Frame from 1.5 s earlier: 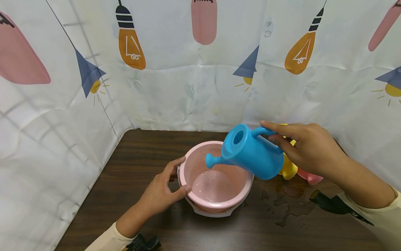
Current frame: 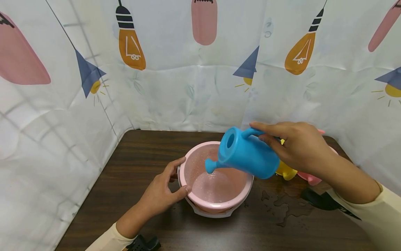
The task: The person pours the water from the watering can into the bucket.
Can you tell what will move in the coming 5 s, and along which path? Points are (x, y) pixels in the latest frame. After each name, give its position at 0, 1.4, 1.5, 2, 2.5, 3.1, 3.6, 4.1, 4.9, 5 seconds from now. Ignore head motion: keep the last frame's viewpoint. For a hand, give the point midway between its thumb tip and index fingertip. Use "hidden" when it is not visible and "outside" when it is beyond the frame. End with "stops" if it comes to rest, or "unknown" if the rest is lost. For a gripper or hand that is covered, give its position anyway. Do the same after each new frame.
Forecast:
blue watering can: (249, 153) (243, 154) (243, 154) (240, 155) (239, 155) (240, 156) (245, 155) (255, 155) (269, 160) (271, 162)
right hand: (252, 135) (238, 134) (236, 134) (232, 135) (231, 136) (231, 136) (242, 135) (266, 137) (299, 157) (301, 161)

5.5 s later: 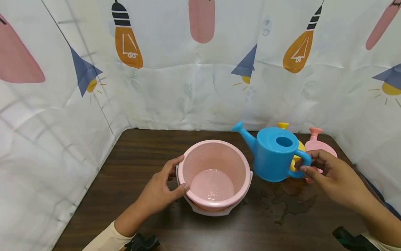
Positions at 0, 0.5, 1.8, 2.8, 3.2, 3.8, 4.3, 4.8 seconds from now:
blue watering can: (274, 154) (267, 152) (260, 151) stops
yellow watering can: (299, 150) (299, 150) (299, 150) (299, 150) (299, 150) (289, 153) stops
right hand: (299, 166) (282, 167) (267, 167) (266, 169) (281, 170) (288, 170) (289, 172) (292, 172)

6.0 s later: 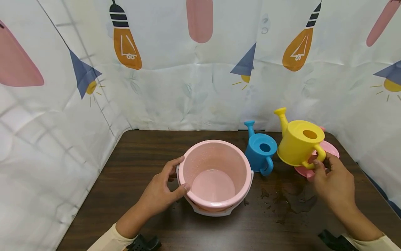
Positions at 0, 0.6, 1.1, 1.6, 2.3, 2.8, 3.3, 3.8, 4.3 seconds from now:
yellow watering can: (301, 143) (307, 138) (305, 139) (292, 145) (277, 151) (272, 152) (268, 156) (263, 153) (259, 149)
right hand: (316, 160) (333, 154) (334, 152) (323, 154) (308, 158) (302, 156) (296, 155) (288, 144) (282, 142)

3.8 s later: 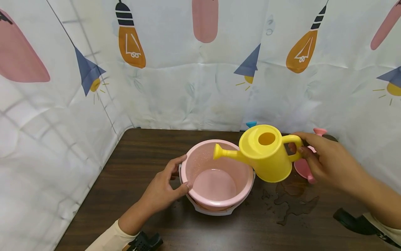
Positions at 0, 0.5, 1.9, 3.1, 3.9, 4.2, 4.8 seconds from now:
yellow watering can: (266, 153) (262, 150) (257, 148) stops
right hand: (291, 145) (285, 143) (271, 136) stops

